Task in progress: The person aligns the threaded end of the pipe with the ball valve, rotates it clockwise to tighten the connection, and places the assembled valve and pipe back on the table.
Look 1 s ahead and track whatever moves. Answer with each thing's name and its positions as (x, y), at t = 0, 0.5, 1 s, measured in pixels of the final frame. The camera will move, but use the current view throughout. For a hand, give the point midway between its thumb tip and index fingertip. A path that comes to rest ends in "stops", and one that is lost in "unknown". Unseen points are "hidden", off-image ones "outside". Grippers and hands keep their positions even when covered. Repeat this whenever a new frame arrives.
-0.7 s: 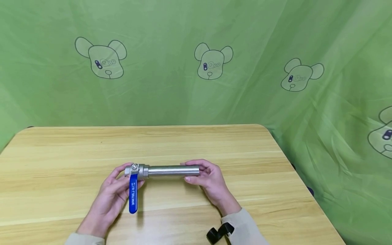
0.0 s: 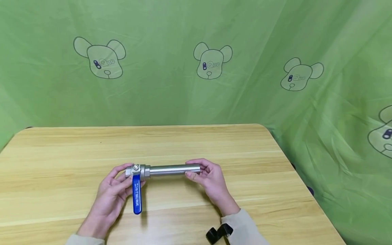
ball valve with blue handle: (137, 176) (142, 176) (146, 179)
left hand: (144, 171) (150, 171) (153, 173)

